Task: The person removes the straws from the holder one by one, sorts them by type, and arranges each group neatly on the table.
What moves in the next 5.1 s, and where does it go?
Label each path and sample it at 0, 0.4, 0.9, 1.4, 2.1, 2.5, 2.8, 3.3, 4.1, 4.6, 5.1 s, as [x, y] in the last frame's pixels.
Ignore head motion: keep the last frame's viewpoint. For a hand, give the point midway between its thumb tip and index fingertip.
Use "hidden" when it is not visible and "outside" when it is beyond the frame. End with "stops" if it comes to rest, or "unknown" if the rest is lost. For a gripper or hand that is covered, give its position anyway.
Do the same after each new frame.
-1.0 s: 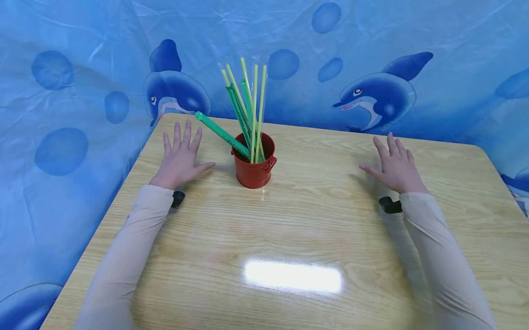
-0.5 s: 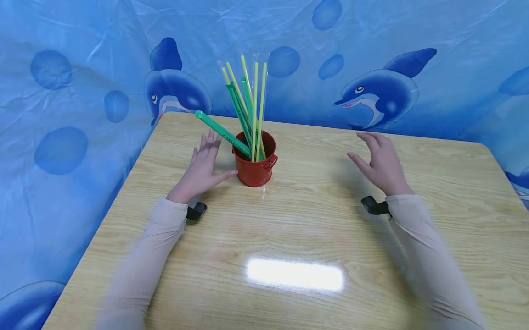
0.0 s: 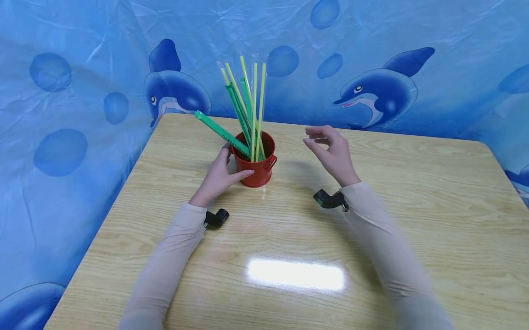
yellow wrapped straw: [260, 120] [260, 120] [260, 121] [260, 121] [267, 117] [276, 110] [282, 106] [291, 101] [313, 98] [329, 99] [321, 117]
right hand: [310, 134] [278, 129] [265, 124] [262, 124] [268, 120] [277, 115] [282, 113] [290, 107] [312, 106] [325, 108] [320, 123]

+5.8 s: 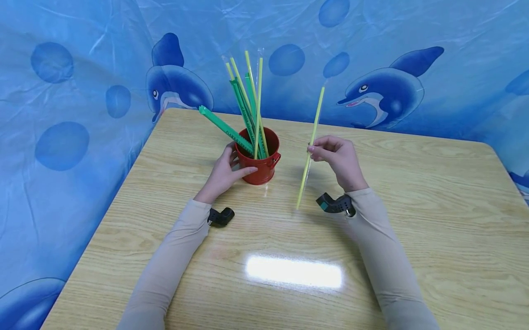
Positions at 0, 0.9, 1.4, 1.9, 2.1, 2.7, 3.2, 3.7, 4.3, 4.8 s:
yellow wrapped straw: [311, 148] [298, 173] [298, 175] stops
right hand: [313, 146] [302, 166] stops

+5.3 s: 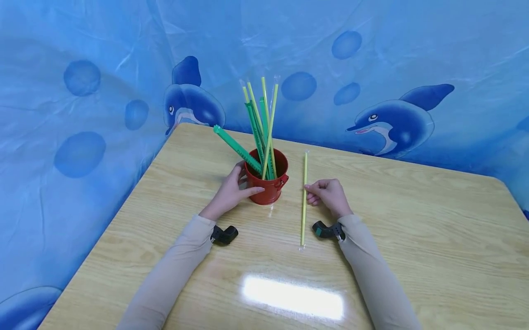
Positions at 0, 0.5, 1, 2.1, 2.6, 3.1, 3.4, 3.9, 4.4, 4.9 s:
right hand: [310, 189] [310, 188] [307, 176] [279, 142] [268, 142] [265, 146] [264, 146] [266, 145] [270, 143] [275, 142]

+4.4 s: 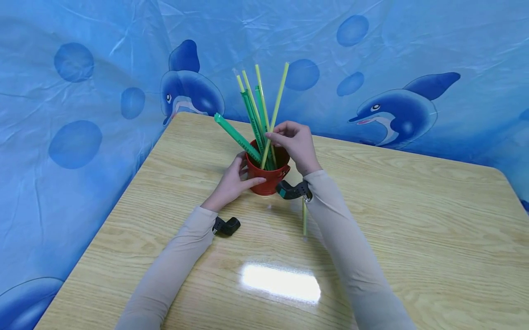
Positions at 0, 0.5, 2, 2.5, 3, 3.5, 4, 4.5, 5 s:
yellow wrapped straw: [271, 129] [277, 127] [338, 120] [353, 125] [360, 142] [355, 158] [335, 177] [324, 182] [317, 185]
right hand: [273, 134] [278, 132] [331, 130] [343, 137] [357, 149] [354, 163] [335, 177] [328, 181] [321, 183]

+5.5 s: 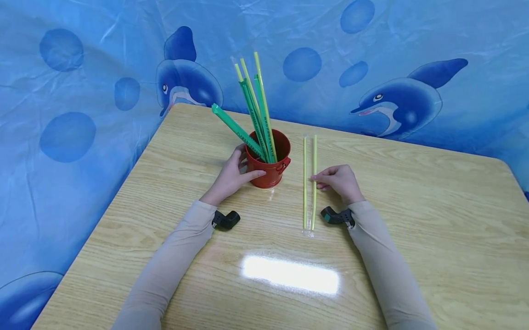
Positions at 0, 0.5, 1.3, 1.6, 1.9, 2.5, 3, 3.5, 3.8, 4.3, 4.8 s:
right hand: [318, 178] [318, 178] [318, 178] [318, 178] [319, 177] [321, 175] [323, 175] [324, 175] [324, 176] [324, 174] [312, 157]

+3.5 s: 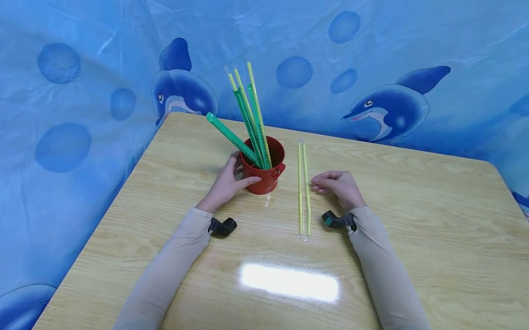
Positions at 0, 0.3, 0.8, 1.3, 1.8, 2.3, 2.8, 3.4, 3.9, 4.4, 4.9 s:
yellow wrapped straw: [260, 117] [260, 117] [260, 117] [260, 117] [260, 117] [260, 117] [260, 117] [260, 120] [261, 120] [272, 119] [282, 115]
right hand: [319, 179] [318, 180] [318, 178] [305, 162] [294, 143] [285, 134] [273, 127] [268, 129] [267, 129] [276, 126] [286, 122]

